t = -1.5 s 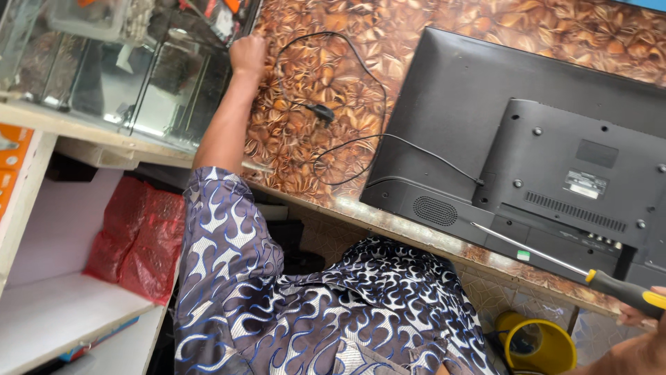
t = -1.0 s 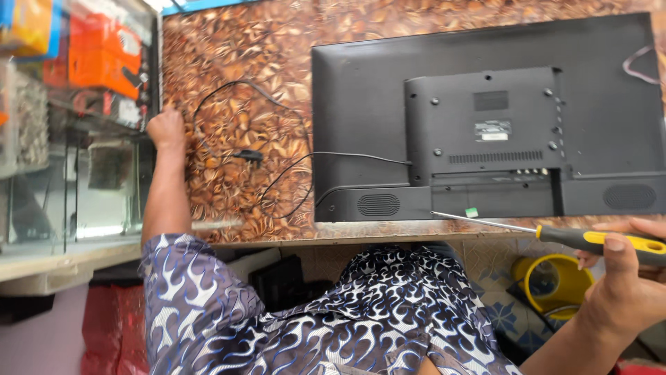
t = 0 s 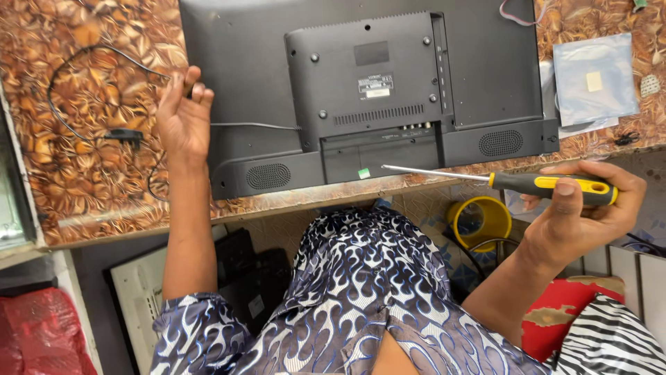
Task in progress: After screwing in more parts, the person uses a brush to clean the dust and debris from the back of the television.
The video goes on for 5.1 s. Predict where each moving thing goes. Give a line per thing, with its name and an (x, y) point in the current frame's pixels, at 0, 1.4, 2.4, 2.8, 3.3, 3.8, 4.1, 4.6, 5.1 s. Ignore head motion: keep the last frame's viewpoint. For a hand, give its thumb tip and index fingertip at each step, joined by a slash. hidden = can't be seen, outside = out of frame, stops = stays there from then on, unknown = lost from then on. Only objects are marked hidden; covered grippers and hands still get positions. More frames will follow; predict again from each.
yellow and black screwdriver: (507, 181) (506, 191) (558, 169) (504, 146) (483, 139) (466, 142) (455, 135) (454, 132) (449, 133)
left hand: (179, 85)/(179, 84) (375, 156)/(384, 168) (394, 182)/(381, 152) (394, 188)/(380, 151) (392, 188)/(380, 151) (380, 176)/(376, 148) (349, 176)/(368, 147) stops
right hand: (568, 185)/(589, 174) (568, 205)/(583, 201) (629, 184)/(638, 175) (537, 146)/(568, 134) (500, 137)/(527, 123) (456, 156)/(493, 145) (459, 142)/(485, 130) (459, 146)/(475, 127) (484, 158)/(448, 135)

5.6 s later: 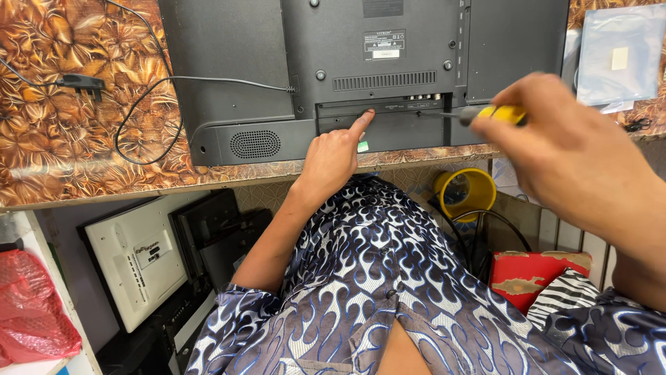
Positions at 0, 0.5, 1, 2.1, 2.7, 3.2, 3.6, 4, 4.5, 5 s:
yellow and black screwdriver: (470, 116) (491, 108) (518, 95) (540, 151) (506, 173) (501, 170) (513, 167) (512, 167) (501, 169) (505, 136)
left hand: (350, 146)/(371, 117) (353, 144)/(371, 115) (359, 144)/(370, 115) (356, 144)/(360, 121) (368, 133)/(381, 109) (363, 136)/(377, 113) (375, 139)/(386, 129) (371, 140)/(375, 132) (372, 145)/(377, 138) (322, 134)/(327, 118)
right hand: (523, 143)/(489, 127) (490, 117)/(521, 110) (524, 122)/(516, 122) (574, 169)/(611, 150) (572, 192)/(578, 183) (569, 184)/(576, 175) (583, 187)/(591, 177) (584, 187)/(593, 176) (558, 191)/(581, 171) (567, 153)/(613, 129)

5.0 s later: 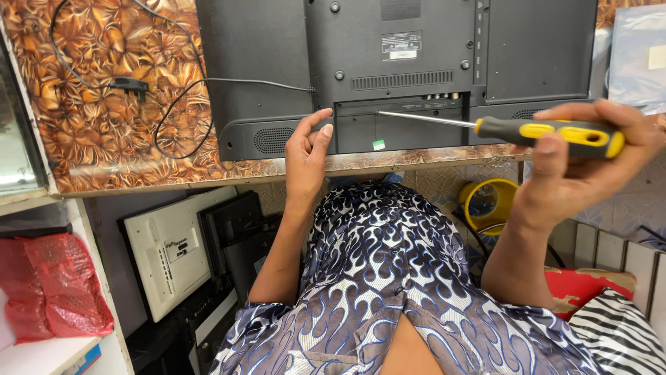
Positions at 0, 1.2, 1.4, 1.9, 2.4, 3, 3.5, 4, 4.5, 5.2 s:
yellow and black screwdriver: (494, 128) (378, 111) (375, 115) (372, 114) (363, 112) (366, 111) (373, 103) (362, 115) (347, 114) (438, 106)
left hand: (329, 132)/(335, 118) (316, 135)/(329, 127) (316, 135)/(329, 128) (316, 135)/(329, 130) (311, 134)/(326, 127) (284, 130)/(308, 113) (290, 132)/(312, 119) (289, 131)/(311, 121) (282, 133)/(303, 119) (296, 104)/(314, 86)
right hand: (552, 142)/(601, 119) (392, 109)/(406, 100) (404, 117)/(378, 99) (383, 123)/(379, 85) (389, 106)/(364, 89) (391, 123)/(366, 90) (382, 121)/(348, 114) (359, 124)/(369, 89) (361, 128)/(365, 120) (484, 109)/(515, 100)

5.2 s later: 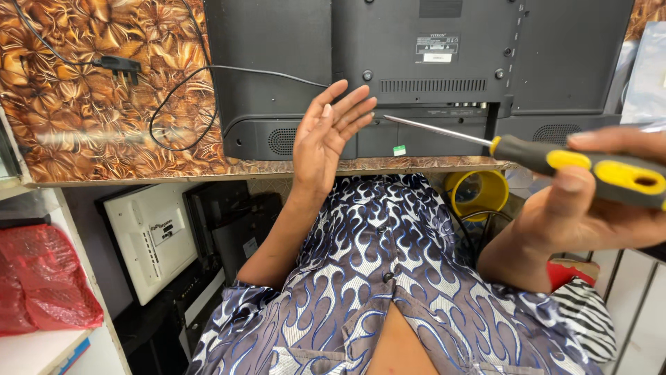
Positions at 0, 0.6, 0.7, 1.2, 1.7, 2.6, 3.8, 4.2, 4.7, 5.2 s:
yellow and black screwdriver: (513, 150) (575, 122) (579, 115) (576, 110) (582, 111) outside (656, 34) (627, 59) (627, 54) (655, 35)
left hand: (330, 113)/(348, 92) (409, 77)/(435, 66) (410, 77)/(433, 70) (413, 82)/(427, 75) (416, 89)/(430, 83) (412, 84)/(422, 82) (404, 81)/(416, 81) (403, 83)/(415, 83) stops
right hand: (577, 169)/(602, 156) (657, 140)/outside outside (664, 127)/outside outside outside outside outside outside outside

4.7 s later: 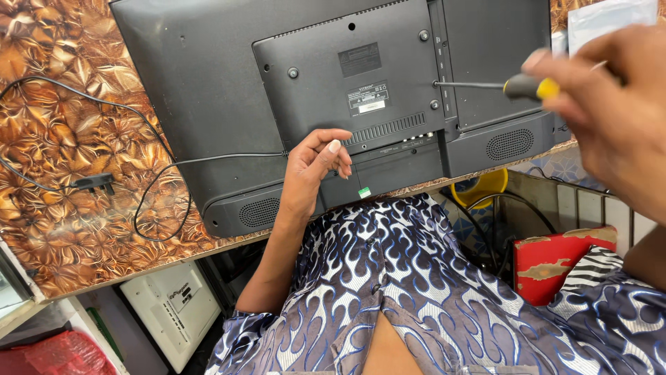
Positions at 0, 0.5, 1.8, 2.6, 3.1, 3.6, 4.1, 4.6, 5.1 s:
yellow and black screwdriver: (519, 87) (533, 73) (512, 62) (519, 75) (519, 74) (537, 87) (473, 147) (456, 144) (464, 139)
left hand: (338, 150)/(352, 142) (336, 149)/(350, 143) (338, 149)/(353, 143) (344, 148)/(358, 142) (342, 151)/(359, 135) (337, 139)/(343, 138) (312, 135)/(320, 144) (311, 132)/(355, 116) (331, 135)/(348, 128)
right hand: (559, 88)/(544, 62) (553, 84)/outside (539, 52)/(553, 42) (538, 72)/(568, 43) (563, 76)/(544, 65) (567, 93)/(611, 70) (541, 152)/(561, 139) (516, 148)/(534, 136) (526, 143)/(546, 133)

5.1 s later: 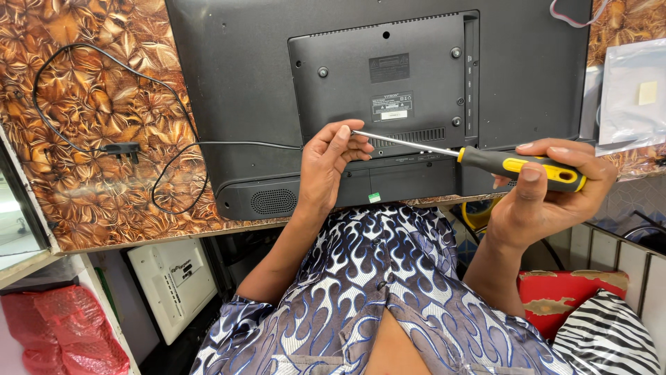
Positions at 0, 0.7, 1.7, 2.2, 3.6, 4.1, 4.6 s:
yellow and black screwdriver: (475, 157) (483, 166) (480, 176) (438, 196) (420, 177) stops
left hand: (347, 135)/(364, 131) (349, 140)/(355, 134) (374, 167)/(375, 141) (369, 161)/(379, 141) stops
right hand: (535, 169)/(558, 163) (552, 175)/(568, 178) (527, 189)/(563, 184) (451, 226)/(450, 216) (428, 222)/(436, 169) (475, 208)/(407, 191) (418, 213)/(435, 173)

